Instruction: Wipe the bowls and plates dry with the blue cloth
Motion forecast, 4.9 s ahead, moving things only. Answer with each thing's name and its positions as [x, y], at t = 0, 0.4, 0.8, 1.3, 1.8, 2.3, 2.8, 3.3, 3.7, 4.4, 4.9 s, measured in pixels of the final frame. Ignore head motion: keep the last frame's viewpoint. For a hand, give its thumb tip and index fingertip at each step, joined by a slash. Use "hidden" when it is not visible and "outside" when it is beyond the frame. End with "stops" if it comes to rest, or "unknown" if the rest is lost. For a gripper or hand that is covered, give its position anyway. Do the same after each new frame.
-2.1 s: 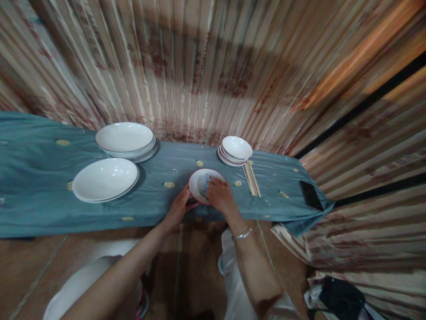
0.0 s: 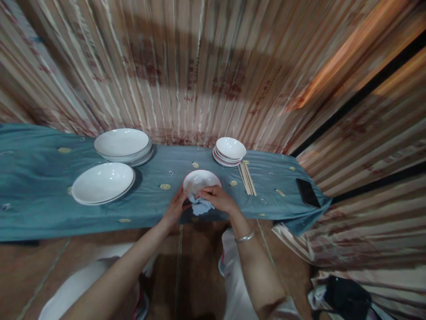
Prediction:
small white bowl with red motifs: [202, 187] [203, 187] [202, 187] [197, 181] [195, 186] [188, 186] [186, 186] stops
light blue cloth: [200, 205] [220, 187] [228, 183] [218, 181] [207, 171] [191, 172] [201, 169] [201, 174] [201, 173] [196, 170] [183, 176]
left hand: [188, 189]/[188, 184] [195, 195]/[190, 180] [207, 205]/[212, 204] [202, 191]/[204, 192] [189, 182]/[189, 184] [182, 180]/[183, 185] [175, 179]/[179, 182] [168, 177]/[176, 175] [169, 177]/[176, 176] [175, 179]/[182, 179] [172, 179]/[179, 178]
right hand: [196, 193]/[197, 202] [223, 175]/[218, 180] [233, 175]/[228, 178] [222, 177]/[218, 177] [209, 174]/[206, 164] [192, 181]/[187, 166] [202, 173]/[199, 163] [203, 173]/[201, 169] [203, 174]/[201, 169] [197, 177]/[194, 165] [181, 192]/[176, 176]

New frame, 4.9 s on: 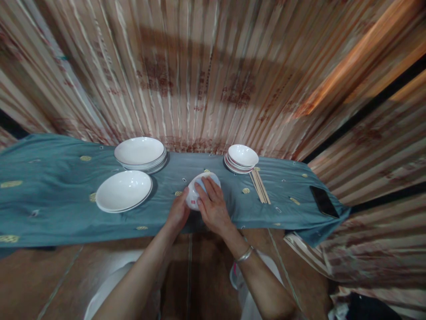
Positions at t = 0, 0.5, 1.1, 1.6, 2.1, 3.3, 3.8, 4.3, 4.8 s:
light blue cloth: [200, 184] [205, 184] [199, 186] [201, 179] [213, 176] [209, 190] [206, 195] [195, 197] [194, 195]
right hand: [199, 200]/[194, 184] [206, 195]/[201, 180] [193, 201]/[188, 187] [203, 189]/[197, 176] [215, 179]/[209, 170] [204, 196]/[212, 184] [197, 206]/[208, 189] [189, 218]/[189, 198] [190, 215]/[182, 199]

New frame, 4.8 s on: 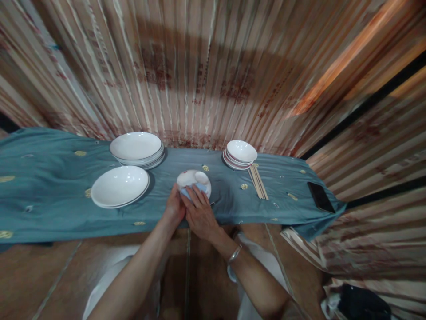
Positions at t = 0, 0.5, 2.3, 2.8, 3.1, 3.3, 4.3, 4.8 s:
small white bowl with red motifs: [194, 187] [195, 187] [197, 183] [200, 184] [201, 185] [203, 185] [204, 186] [207, 186]
light blue cloth: [192, 190] [194, 188] [212, 196] [217, 175] [215, 170] [205, 172] [206, 174] [223, 175]
right hand: [188, 210]/[180, 195] [188, 207]/[179, 195] [216, 186]/[214, 180] [218, 173]/[215, 165] [217, 170]/[213, 162] [208, 176]/[200, 165] [211, 175]/[203, 166] [225, 172]/[218, 168]

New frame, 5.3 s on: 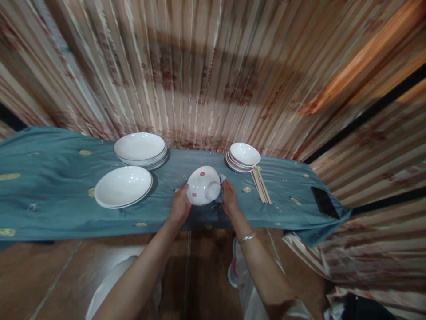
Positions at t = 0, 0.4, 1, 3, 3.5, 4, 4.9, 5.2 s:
light blue cloth: [221, 188] [217, 189] [203, 195] [211, 188] [216, 191] [214, 186] [222, 182] [218, 188]
right hand: [222, 180]/[219, 176] [217, 184]/[216, 178] [200, 205]/[208, 189] [216, 184]/[211, 170] [223, 181]/[224, 171] [213, 188]/[215, 176] [224, 181]/[224, 189] [220, 187]/[221, 195]

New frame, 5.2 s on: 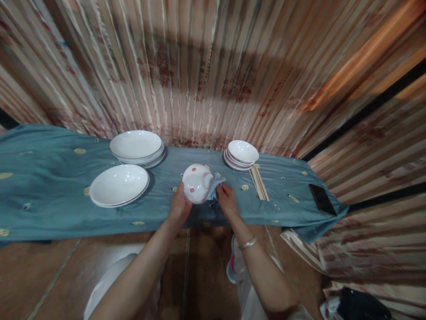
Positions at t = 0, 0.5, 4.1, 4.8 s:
light blue cloth: [216, 186] [207, 195] [218, 188] [210, 203]
right hand: [218, 185]/[219, 193] [211, 197]/[207, 199] [223, 190]/[218, 190] [210, 202]/[210, 204]

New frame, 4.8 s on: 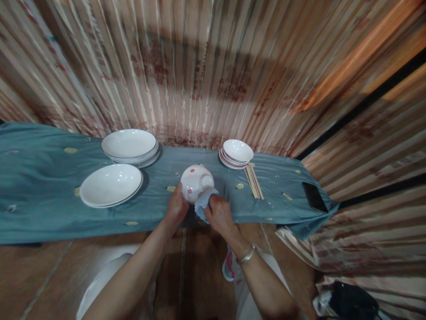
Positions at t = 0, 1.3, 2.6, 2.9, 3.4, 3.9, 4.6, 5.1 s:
small white bowl with red motifs: [197, 184] [200, 186] [206, 189] [207, 189] [204, 190] [210, 190] stops
light blue cloth: [204, 203] [223, 184] [221, 185] [217, 181] [202, 180] [197, 178] [194, 200] [210, 205]
left hand: [181, 181]/[190, 176] [204, 199]/[205, 201] [209, 206]/[189, 183] [210, 206]/[192, 183] [209, 207]/[192, 183] [207, 209]/[192, 183] [209, 206]/[199, 188] [210, 207]/[194, 183]
right hand: [205, 201]/[205, 203] [224, 191]/[218, 184] [226, 185]/[221, 182] [220, 178]/[214, 179] [207, 177]/[203, 173] [191, 187]/[186, 178] [198, 201]/[190, 200] [213, 207]/[209, 212]

